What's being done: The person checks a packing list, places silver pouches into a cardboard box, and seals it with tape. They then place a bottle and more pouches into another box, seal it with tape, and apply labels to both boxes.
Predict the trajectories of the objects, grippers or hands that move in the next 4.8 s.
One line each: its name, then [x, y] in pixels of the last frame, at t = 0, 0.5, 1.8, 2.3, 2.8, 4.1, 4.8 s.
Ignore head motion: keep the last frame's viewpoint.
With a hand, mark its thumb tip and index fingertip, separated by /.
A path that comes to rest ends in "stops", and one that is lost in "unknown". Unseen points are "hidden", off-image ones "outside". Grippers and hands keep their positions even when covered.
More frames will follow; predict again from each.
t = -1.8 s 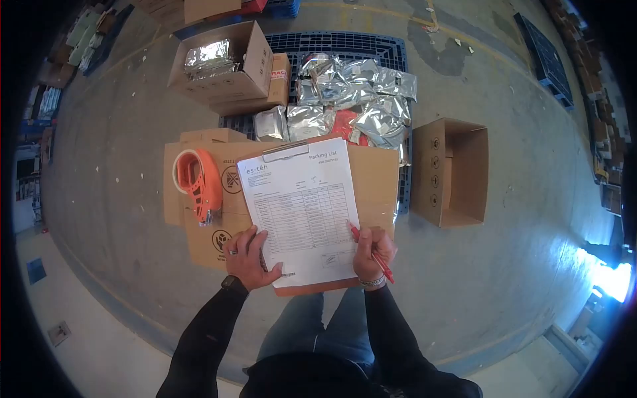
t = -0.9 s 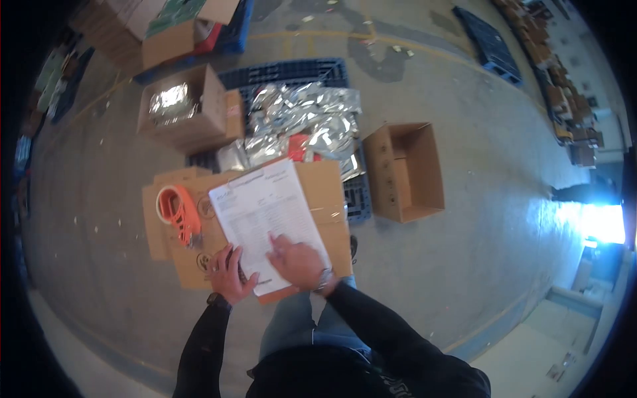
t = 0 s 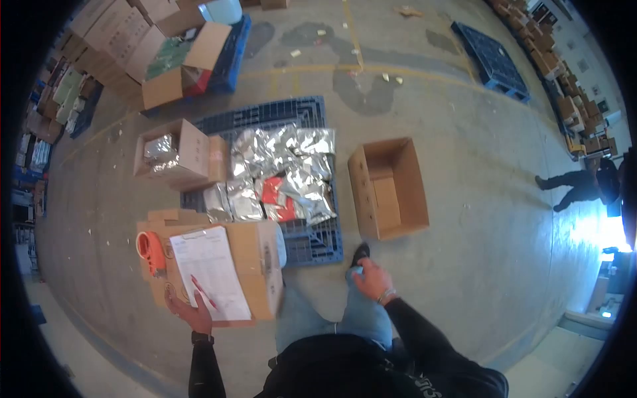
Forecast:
cardboard box with round handling symbols: [389, 189] [389, 189] [379, 156] [378, 153] [374, 153] [374, 153] [357, 146]
silver pouch: [244, 199] [244, 199] [244, 193] [237, 187] [329, 130] [363, 127] [359, 128]
left hand: [195, 292]/[171, 285] [325, 266]/[315, 249] [262, 190]/[255, 198] [245, 191]/[245, 194] [332, 154]/[330, 153] [286, 170]/[285, 171] [229, 215]/[228, 218]
right hand: [355, 274]/[362, 264] [388, 233]/[394, 227] [348, 172]/[351, 168] [344, 169]/[350, 168] [341, 121]/[340, 139] [362, 141]/[361, 141] [348, 161]/[348, 158]

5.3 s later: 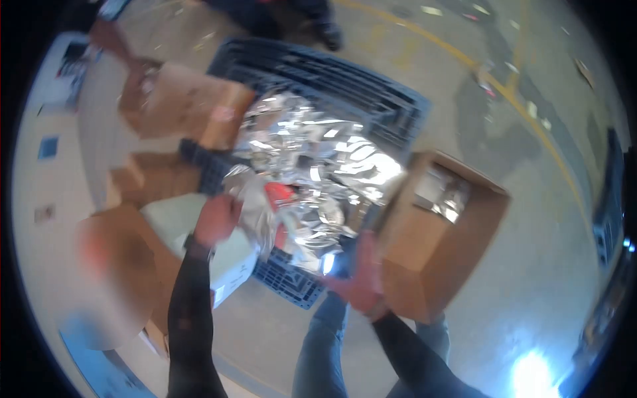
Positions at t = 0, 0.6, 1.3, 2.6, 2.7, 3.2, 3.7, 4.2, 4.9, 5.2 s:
silver pouch: [251, 207] [459, 273] [427, 221] [421, 226] stops
silver pouch with black label: [371, 171] [371, 171] [371, 171] [458, 262] [449, 268] [403, 253] stops
silver pouch: [318, 254] [318, 254] [318, 254] [318, 254] [318, 254] [318, 254] [319, 261] [355, 282] [442, 230] [452, 210]
silver pouch: [314, 221] [314, 221] [314, 221] [314, 221] [314, 221] [314, 221] [314, 221] [312, 225] [321, 270] [362, 282]
left hand: [240, 203]/[232, 210] [446, 292]/[440, 269] [393, 288]/[383, 267] [339, 384]/[376, 351] [349, 357]/[371, 345] [308, 255]/[301, 255] [305, 253]/[298, 250] [307, 261]/[294, 254] [314, 293]/[306, 290] [366, 334]/[358, 321]
right hand: [324, 277]/[363, 235] [468, 292]/[470, 287] [433, 231]/[446, 219] [464, 294]/[476, 288] [458, 291]/[468, 280] [398, 267]/[402, 252] [315, 249]/[333, 238] [365, 303]/[370, 311] [426, 258]/[428, 257] [395, 305]/[390, 292]

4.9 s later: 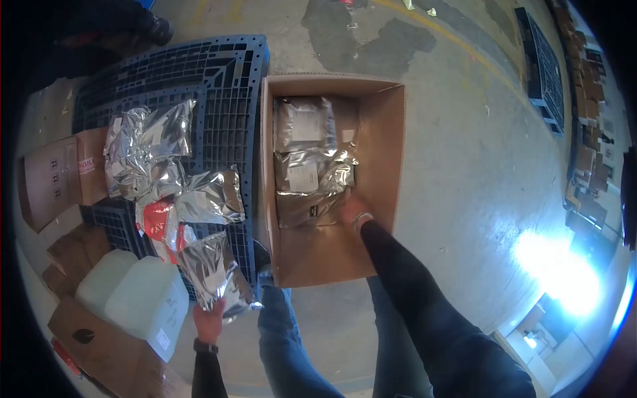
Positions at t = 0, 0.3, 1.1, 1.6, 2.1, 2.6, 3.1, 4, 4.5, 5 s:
silver pouch: [341, 164] [340, 137] [340, 137] [340, 137] hidden hidden hidden hidden hidden hidden
silver pouch: [217, 274] [238, 277] [337, 187] [338, 187] [338, 187] hidden hidden hidden hidden hidden
silver pouch: [211, 196] [211, 196] [202, 200] [309, 302] [302, 123] [293, 124] stops
silver pouch: [167, 129] [167, 129] [167, 129] [167, 129] [167, 129] [176, 161] [331, 235] [296, 170] [296, 170] hidden
silver pouch: [122, 144] [122, 144] [122, 144] [122, 144] [122, 144] [122, 144] [122, 144] [149, 191] [341, 220] [333, 133]
left hand: [223, 302]/[217, 300] [272, 338]/[255, 325] [222, 217]/[222, 214] [323, 376]/[322, 354] [182, 181]/[190, 187] [160, 166]/[169, 173] [253, 277]/[252, 264] [140, 209]/[137, 201] [273, 289]/[258, 261] [144, 188]/[144, 200]
right hand: [337, 204]/[341, 200] [278, 294]/[275, 276] [305, 235]/[317, 212] [330, 275]/[311, 283] [304, 141]/[327, 118] [292, 167]/[295, 159] [340, 225]/[346, 220] [280, 209]/[280, 207] [348, 213]/[346, 196] [318, 149]/[332, 121]

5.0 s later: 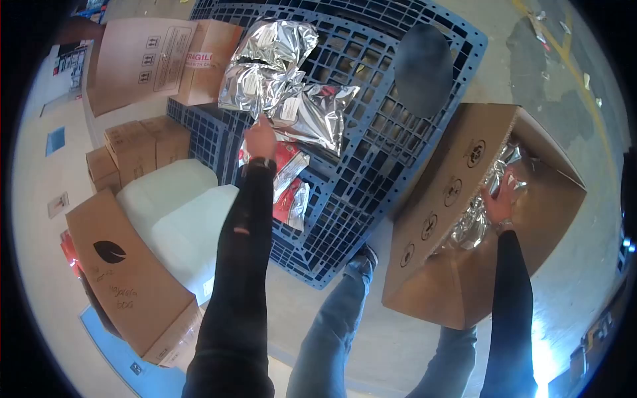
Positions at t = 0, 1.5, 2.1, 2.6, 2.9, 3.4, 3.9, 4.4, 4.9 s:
silver pouch: [251, 90] [475, 321] [481, 249] [480, 244] [480, 242] [479, 237] hidden hidden hidden
silver pouch: [315, 115] [315, 115] [383, 159] [509, 314] [477, 250] [461, 229] hidden hidden hidden
silver pouch: [279, 44] [279, 44] [279, 44] [279, 44] [279, 44] [277, 34] [484, 303] [483, 211] [488, 195]
red and white pouch: [284, 161] [284, 161] [284, 161] [284, 161] [284, 161] [284, 161] [284, 161] [274, 153] [323, 238]
red and white pouch: [291, 203] [291, 203] [291, 203] [291, 203] [291, 203] [291, 203] [291, 203] [291, 203] [342, 291]
left hand: [272, 117]/[262, 129] [397, 354]/[411, 321] [381, 183]/[371, 174] [436, 364]/[446, 340] [320, 106]/[303, 106] [253, 41]/[257, 44] [437, 348]/[443, 333] [261, 155]/[243, 159] [307, 285]/[303, 262]
right hand: [484, 187]/[510, 168] [484, 311]/[487, 282] [458, 257]/[474, 246] [476, 297]/[480, 281] [456, 268]/[464, 266] [432, 246]/[445, 231] [498, 267]/[488, 251] [480, 239]/[491, 225] [408, 300]/[430, 266]

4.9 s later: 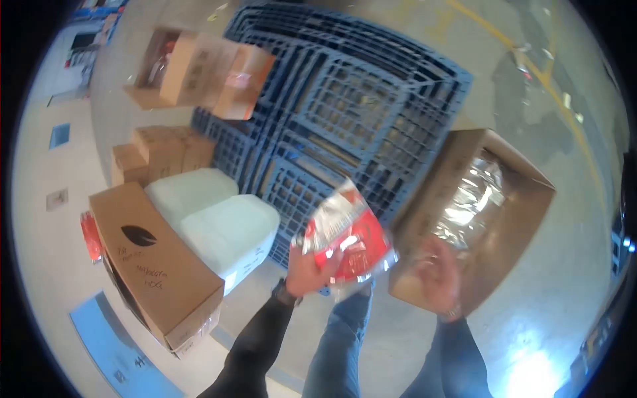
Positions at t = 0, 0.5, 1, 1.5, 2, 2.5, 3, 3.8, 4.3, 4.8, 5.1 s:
cardboard box with round handling symbols: [470, 221] [470, 221] [470, 221] [478, 232] [455, 252] [305, 184] [319, 167] [306, 170] [286, 167] [282, 183] [276, 175]
orange tape dispenser: [91, 237] [91, 237] [91, 237] [91, 237] [91, 237] [91, 237] [91, 237] [91, 237] [91, 237] [91, 237] [87, 215]
red and white pouch: [344, 231] [492, 208] [485, 193] [485, 193] [485, 193] [485, 193] [485, 193] [485, 193] hidden hidden hidden
red and white pouch: [360, 271] [395, 325] [457, 271] [389, 178] [389, 178] [389, 178] [389, 178] [389, 178] hidden hidden hidden
left hand: [342, 253]/[339, 236] [434, 308]/[421, 301] [496, 245]/[476, 213] [438, 234]/[422, 235] [362, 287]/[335, 290] [278, 254]/[281, 265] [181, 156]/[157, 155] [292, 166]/[269, 170] [251, 219]/[233, 219] [253, 158]/[229, 148] [249, 153]/[218, 145]
right hand: [415, 267]/[428, 242] [520, 241]/[526, 234] [473, 298]/[494, 285] [503, 279]/[504, 283] [536, 310]/[539, 315] [365, 141]/[384, 135] [376, 281]/[369, 245] [355, 115]/[332, 76] [297, 168]/[288, 153] [98, 211]/[107, 200] [75, 201]/[82, 198]

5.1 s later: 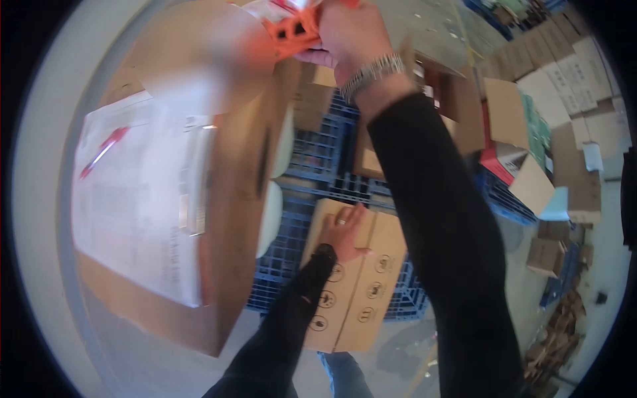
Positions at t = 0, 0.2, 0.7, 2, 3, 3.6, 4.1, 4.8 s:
cardboard box with round handling symbols: [353, 276] [359, 275] [362, 266] [359, 285] [359, 285] [353, 270] [353, 274] [353, 291]
orange tape dispenser: [294, 25] [485, 134] [410, 204] [358, 321] [342, 373] [379, 183] [359, 276] [313, 361]
left hand: [368, 252]/[364, 211] [371, 248]/[362, 201] [376, 230]/[361, 206] [359, 270]/[363, 249] [363, 260]/[367, 239] [352, 213]/[346, 201] [350, 215]/[346, 202] [339, 352]/[347, 329]
right hand: outside/[325, 4] [499, 128]/[473, 108] [396, 198]/[403, 185] [360, 313]/[360, 305] [338, 363]/[336, 360] [366, 173]/[365, 173] [361, 268]/[363, 262] [318, 357]/[322, 348]

